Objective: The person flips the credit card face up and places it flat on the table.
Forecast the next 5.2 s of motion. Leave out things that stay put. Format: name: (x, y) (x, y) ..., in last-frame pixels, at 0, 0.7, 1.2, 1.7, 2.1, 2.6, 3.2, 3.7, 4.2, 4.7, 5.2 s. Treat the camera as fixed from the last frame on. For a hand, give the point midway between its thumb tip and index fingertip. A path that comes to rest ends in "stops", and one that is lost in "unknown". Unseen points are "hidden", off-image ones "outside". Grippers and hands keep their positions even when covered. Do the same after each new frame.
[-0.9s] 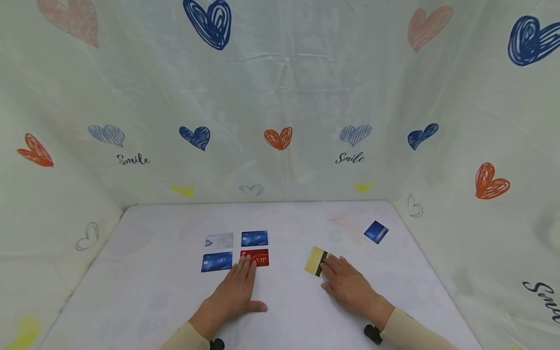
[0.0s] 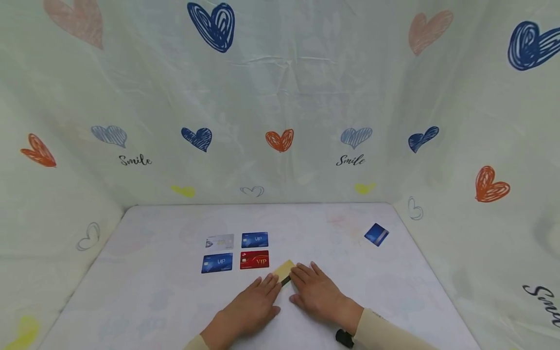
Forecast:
gold credit card: (283, 273) (276, 284) (276, 283) (273, 283) (274, 283) (273, 283) (274, 284) (273, 284) (275, 283) (276, 279) (277, 278)
left hand: (279, 303) (267, 307) (265, 302) (260, 292) (260, 292) (260, 292) (262, 292) (261, 294) (262, 291) (266, 282) (271, 280)
right hand: (286, 292) (283, 306) (281, 289) (280, 288) (281, 288) (282, 288) (281, 287) (282, 288) (281, 287) (281, 283) (278, 283)

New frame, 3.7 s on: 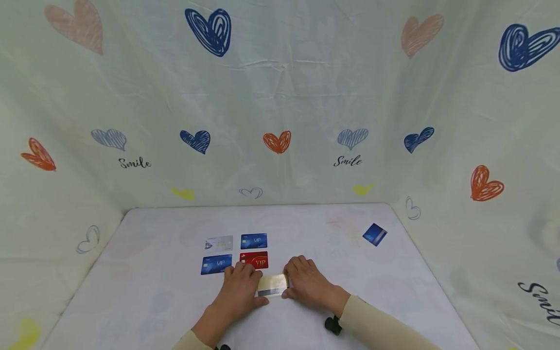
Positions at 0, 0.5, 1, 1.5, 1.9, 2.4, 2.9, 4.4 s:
gold credit card: (272, 285) (273, 283) (274, 279) (275, 278) (272, 276) (273, 277) (271, 276) (285, 274)
left hand: (261, 295) (261, 291) (265, 282) (270, 280) (270, 282) (272, 281) (263, 282) (272, 278)
right hand: (281, 289) (280, 288) (280, 284) (276, 283) (271, 283) (271, 282) (278, 278) (291, 277)

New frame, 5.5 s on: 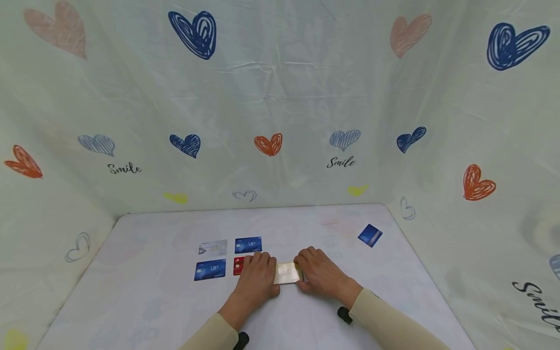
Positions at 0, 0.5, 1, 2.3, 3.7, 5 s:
gold credit card: (287, 273) (288, 271) (288, 271) (286, 269) (280, 242) (280, 242)
left hand: (273, 278) (274, 276) (275, 274) (286, 295) (284, 270) (284, 270)
right hand: (294, 275) (294, 274) (294, 273) (295, 286) (286, 258) (364, 251)

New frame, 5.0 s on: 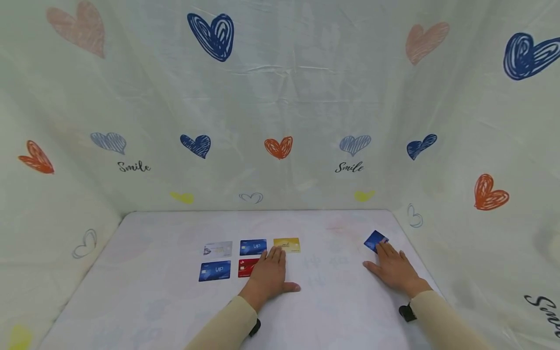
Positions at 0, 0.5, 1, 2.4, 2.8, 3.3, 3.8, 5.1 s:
blue credit card: (376, 242) (365, 253) (332, 265) (274, 288) (274, 289) (274, 288) (274, 289) (275, 284)
right hand: (371, 257) (361, 268) (327, 282) (281, 309) (281, 295) (279, 291) (281, 291) (276, 289)

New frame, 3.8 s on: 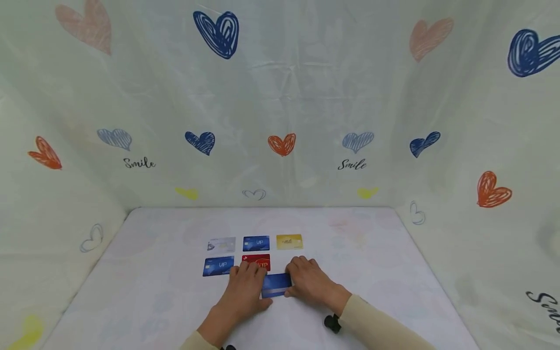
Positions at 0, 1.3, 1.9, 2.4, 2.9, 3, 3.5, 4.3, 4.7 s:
blue credit card: (277, 285) (278, 279) (276, 279) (276, 281) (284, 280) (287, 279) (294, 276) stops
left hand: (266, 290) (273, 283) (274, 284) (270, 284) (275, 284) (276, 283) (281, 280) stops
right hand: (283, 287) (278, 285) (274, 284) (280, 283) (289, 283) (291, 282) (300, 278) stops

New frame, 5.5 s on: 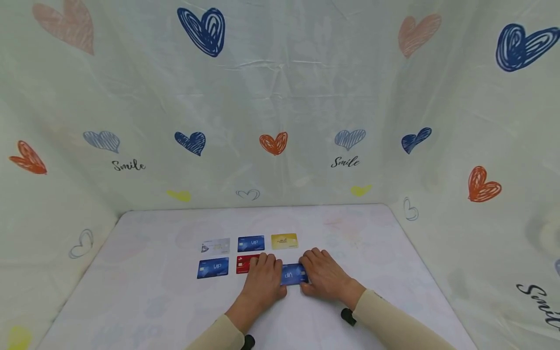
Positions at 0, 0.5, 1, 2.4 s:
left hand: (280, 279) (281, 283) (290, 302) unknown
right hand: (298, 276) (298, 276) (295, 294) unknown

